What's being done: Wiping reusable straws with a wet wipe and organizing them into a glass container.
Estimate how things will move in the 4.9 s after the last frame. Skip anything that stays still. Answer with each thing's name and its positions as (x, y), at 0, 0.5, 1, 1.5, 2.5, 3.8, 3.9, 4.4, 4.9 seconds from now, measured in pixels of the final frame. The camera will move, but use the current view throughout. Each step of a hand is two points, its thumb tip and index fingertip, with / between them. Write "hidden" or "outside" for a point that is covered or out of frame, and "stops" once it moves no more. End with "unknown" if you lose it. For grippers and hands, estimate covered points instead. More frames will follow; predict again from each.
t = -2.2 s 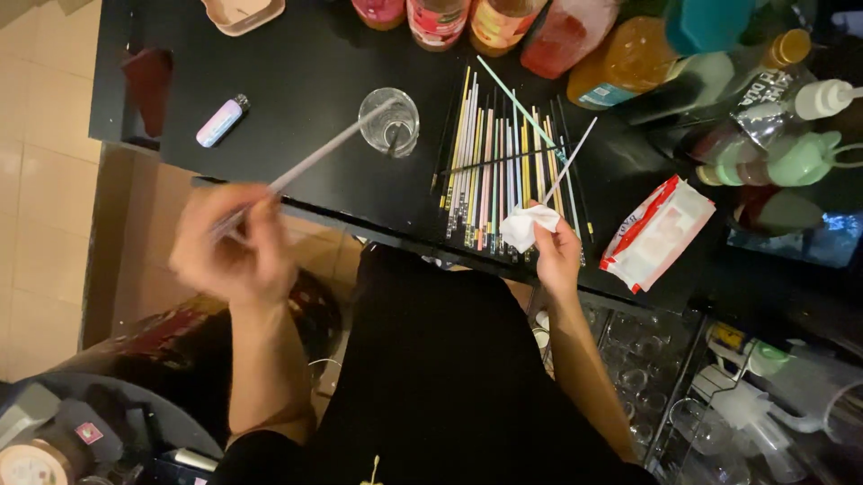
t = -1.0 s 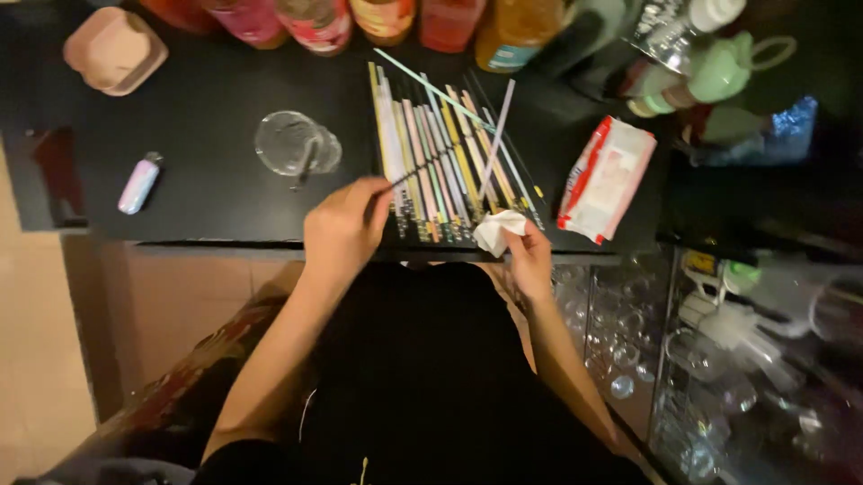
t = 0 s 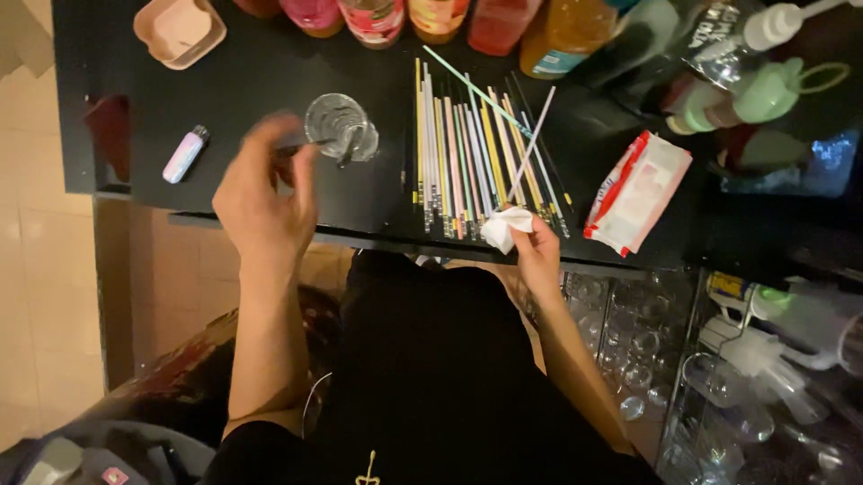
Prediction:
white wet wipe: (506, 229) (536, 243) (531, 245) (470, 208) (489, 231) (357, 244) (354, 244) (385, 250) (407, 242)
black straw: (305, 145) (352, 148) (352, 148) hidden hidden hidden hidden hidden hidden
mint green straw: (476, 90) (480, 88) (473, 91) (464, 94) (357, 242) (129, 175) (174, 168) (304, 167) (304, 167)
lavender straw: (531, 143) (531, 143) (531, 143) (469, 161) hidden hidden hidden hidden hidden
black straw: hidden hidden hidden hidden (385, 137) (385, 137) (385, 137) (385, 137) (366, 135)
left hand: (306, 150)/(286, 136) (502, 128)/(519, 114) (505, 112)/(511, 101) (477, 105)/(477, 92) (306, 193)/(261, 179) (67, 167)/(40, 164) (64, 151)/(35, 144) (275, 234)/(262, 229) (340, 184)/(322, 180)
right hand: (513, 226)/(509, 211) (543, 241)/(542, 224) (537, 243)/(534, 228) (476, 212)/(472, 190) (491, 235)/(487, 220) (363, 243)/(360, 232) (358, 244)/(356, 233) (390, 253)/(392, 241) (412, 244)/(411, 232)

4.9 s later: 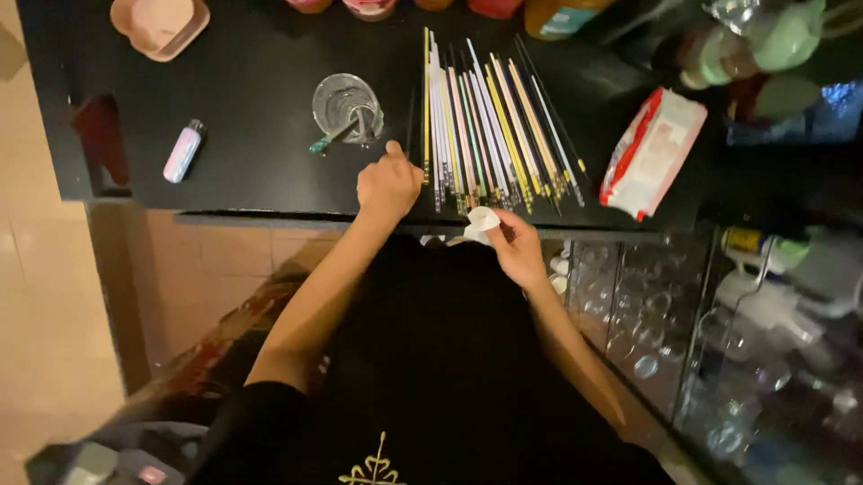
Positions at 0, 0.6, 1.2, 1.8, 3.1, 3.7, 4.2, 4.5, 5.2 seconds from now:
white wet wipe: (481, 224) (504, 213) (484, 222) (457, 234) (388, 198) (439, 218) (389, 301) (382, 289) (404, 209)
black straw: (411, 115) (295, 209) (349, 146) (349, 146) (349, 146) (349, 146) hidden hidden hidden
lavender straw: hidden hidden (409, 151) (414, 176) (269, 142) stops
yellow and black straw pair: (425, 105) (425, 105) (425, 105) (425, 105) (411, 124) (443, 95) (343, 165) (182, 34) (216, 106)
left hand: (412, 168)/(393, 164) (204, 281)/(201, 270) (272, 179)/(241, 144) (242, 212)/(200, 181) (239, 213)/(210, 181) (231, 226)/(206, 201) (234, 174)/(246, 150) (186, 94)/(191, 81) (207, 131)/(176, 76)
right hand: (488, 225)/(484, 214) (514, 207)/(491, 190) (416, 219)/(425, 225) (445, 205)/(452, 200) (370, 195)/(388, 196) (409, 211)/(418, 204) (354, 307)/(363, 294) (387, 254)/(383, 232) (382, 200)/(402, 190)

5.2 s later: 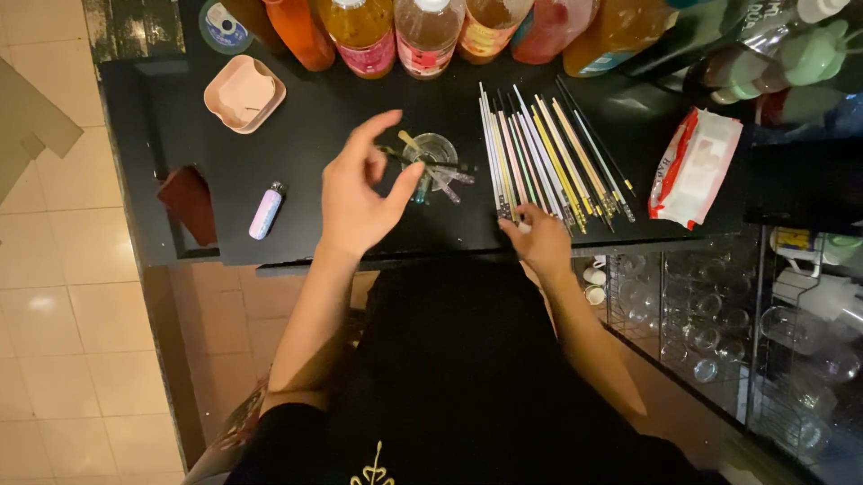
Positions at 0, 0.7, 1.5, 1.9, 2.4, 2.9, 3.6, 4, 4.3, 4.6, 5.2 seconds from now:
white wet wipe: (523, 228) (514, 227) (653, 224) (554, 195) (556, 195) (558, 196) (534, 186) hidden hidden hidden hidden
lavender straw: (491, 159) (488, 158) (535, 172) (487, 149) (448, 132) (448, 132) hidden hidden hidden hidden hidden
pale blue straw: hidden (483, 131) (483, 131) (483, 131) (488, 129) (499, 141) (391, 131) stops
lavender straw: hidden hidden hidden hidden hidden hidden hidden (493, 156) (493, 156) (493, 158) (479, 141)
left hand: (418, 170)/(399, 127) (466, 257)/(468, 232) (449, 259)/(453, 231) (443, 255)/(445, 226) (450, 257)/(453, 227) (449, 255)/(453, 225) (452, 255)/(457, 226) (452, 259)/(458, 233) (456, 263)/(462, 237) stops
right hand: (503, 222)/(517, 211) (503, 223)/(516, 223) (657, 179)/(659, 182) (551, 159)/(550, 153) (501, 192)/(513, 194) (565, 165)/(564, 165) (501, 177)/(503, 145) (499, 214)/(516, 216) (496, 214)/(517, 212) (504, 221)/(524, 216) (499, 202)/(507, 195)

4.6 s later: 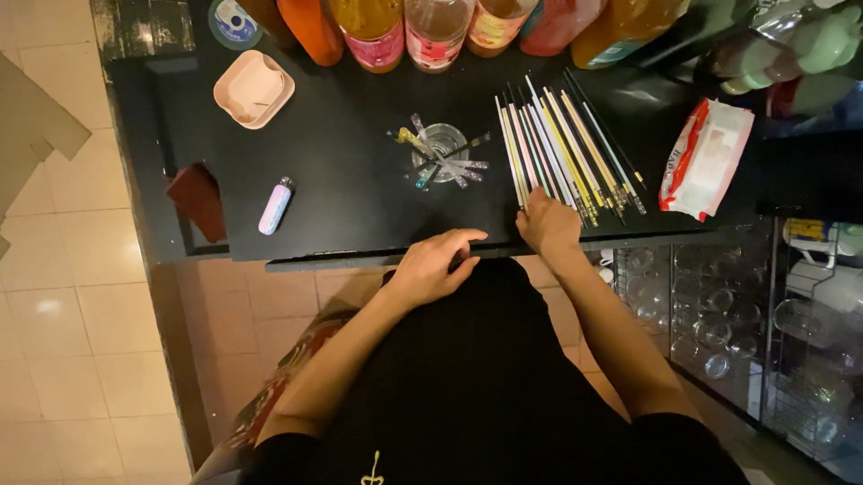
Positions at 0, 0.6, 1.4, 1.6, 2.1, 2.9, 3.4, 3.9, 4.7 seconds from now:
white wet wipe: hidden hidden (776, 172) (688, 163) (700, 162) (719, 161) (593, 164) (542, 215) (533, 255)
lavender straw: (510, 151) (495, 133) (618, 109) (562, 138) (481, 158) (481, 158) hidden hidden hidden
yellow straw: hidden hidden (513, 165) (513, 165) (507, 153) (566, 108) (485, 143) stops
pale blue and black straw pair: hidden hidden hidden hidden hidden (528, 164) (528, 164) (522, 158) (498, 175)
left hand: (475, 263)/(481, 237) (477, 259)/(485, 237) (468, 253)/(472, 221) (466, 254)/(469, 217) (463, 255)/(467, 222) (467, 260)/(472, 229) (471, 259)/(478, 229) (470, 257)/(481, 221) (471, 259)/(478, 232)
right hand: (520, 215)/(540, 209) (514, 195)/(523, 188) (742, 132)/(740, 134) (645, 134)/(649, 138) (517, 194)/(533, 187) (668, 134)/(673, 127) (542, 170)/(550, 125) (522, 209)/(536, 205) (512, 215)/(526, 206)

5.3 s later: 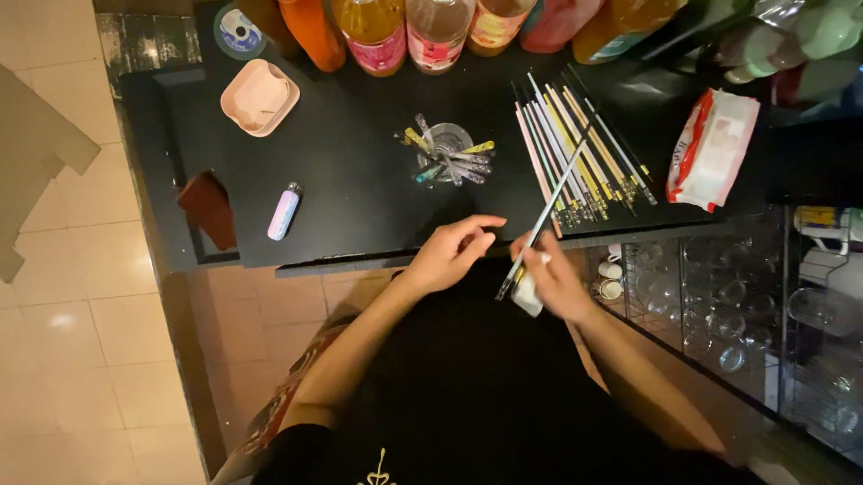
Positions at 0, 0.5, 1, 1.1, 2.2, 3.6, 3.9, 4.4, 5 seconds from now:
white wet wipe: (529, 291) (528, 297) (551, 331) (554, 312) hidden (665, 300) (665, 224) (603, 161) (600, 145)
pale blue and black straw pair: (545, 213) (541, 185) (488, 201) (452, 180) (414, 123) (414, 123) (414, 123) hidden hidden
mint and pink straw pair: hidden hidden (539, 176) (539, 176) (514, 154) (553, 242) (531, 161) (496, 136) (495, 158)
left hand: (492, 242)/(500, 226) (539, 226)/(538, 215) (482, 228)/(518, 200) (461, 184)/(482, 159) (451, 228)/(442, 220) (516, 245)/(530, 230) (499, 244)/(511, 210) (472, 256)/(476, 225) (467, 259)/(469, 228)
right hand: (531, 247)/(525, 243) (517, 273)/(513, 272) (550, 285)/(502, 274) (562, 267)/(516, 242) (518, 209)/(539, 199) (609, 304)/(605, 271) (621, 203)/(627, 184) (537, 153)/(549, 137) (547, 148)/(559, 133)

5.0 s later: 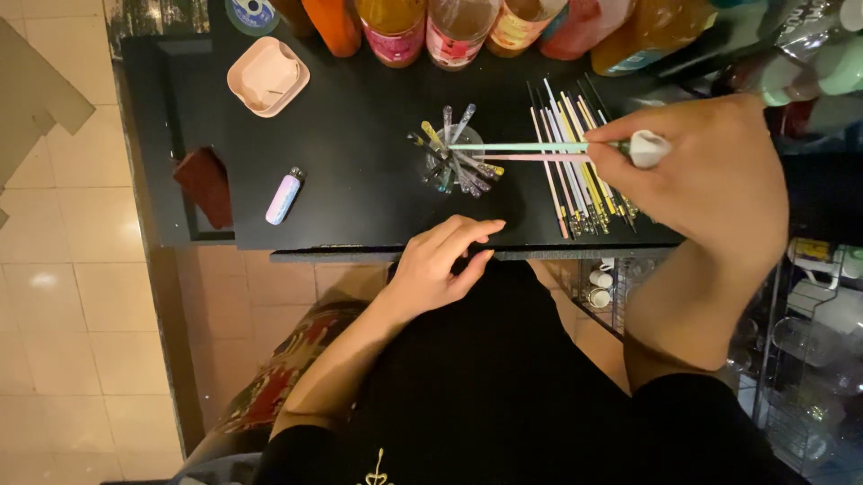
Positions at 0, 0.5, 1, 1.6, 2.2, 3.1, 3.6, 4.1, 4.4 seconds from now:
white wet wipe: (647, 148) (561, 128) (558, 227) (541, 210) (545, 285) (645, 261) (562, 170) hidden hidden
mint and pink straw pair: (529, 151) (468, 128) (468, 128) (468, 128) (468, 128) hidden hidden hidden hidden
pink and black straw pair: hidden hidden (546, 159) (534, 149) (562, 182) (604, 214) (466, 143) stops
pale pink straw: (549, 172) (549, 172) (549, 172) (549, 172) (549, 172) (549, 172) (549, 172) (517, 141) (535, 133)
left hand: (488, 251)/(497, 220) (491, 239)/(501, 201) (506, 244)/(519, 218) (522, 251)/(535, 225) (556, 203)/(560, 191) (550, 254)/(570, 246) (501, 256)/(509, 249) (491, 252)/(498, 245) (500, 250)/(508, 244)
right hand: (592, 145)/(605, 131) (502, 152)/(518, 114) (545, 222)/(561, 213) (536, 209)/(557, 206) (534, 259)/(532, 260) (689, 287)/(677, 275) (517, 163)/(521, 129) (535, 204)/(549, 206) (549, 194)/(554, 197)

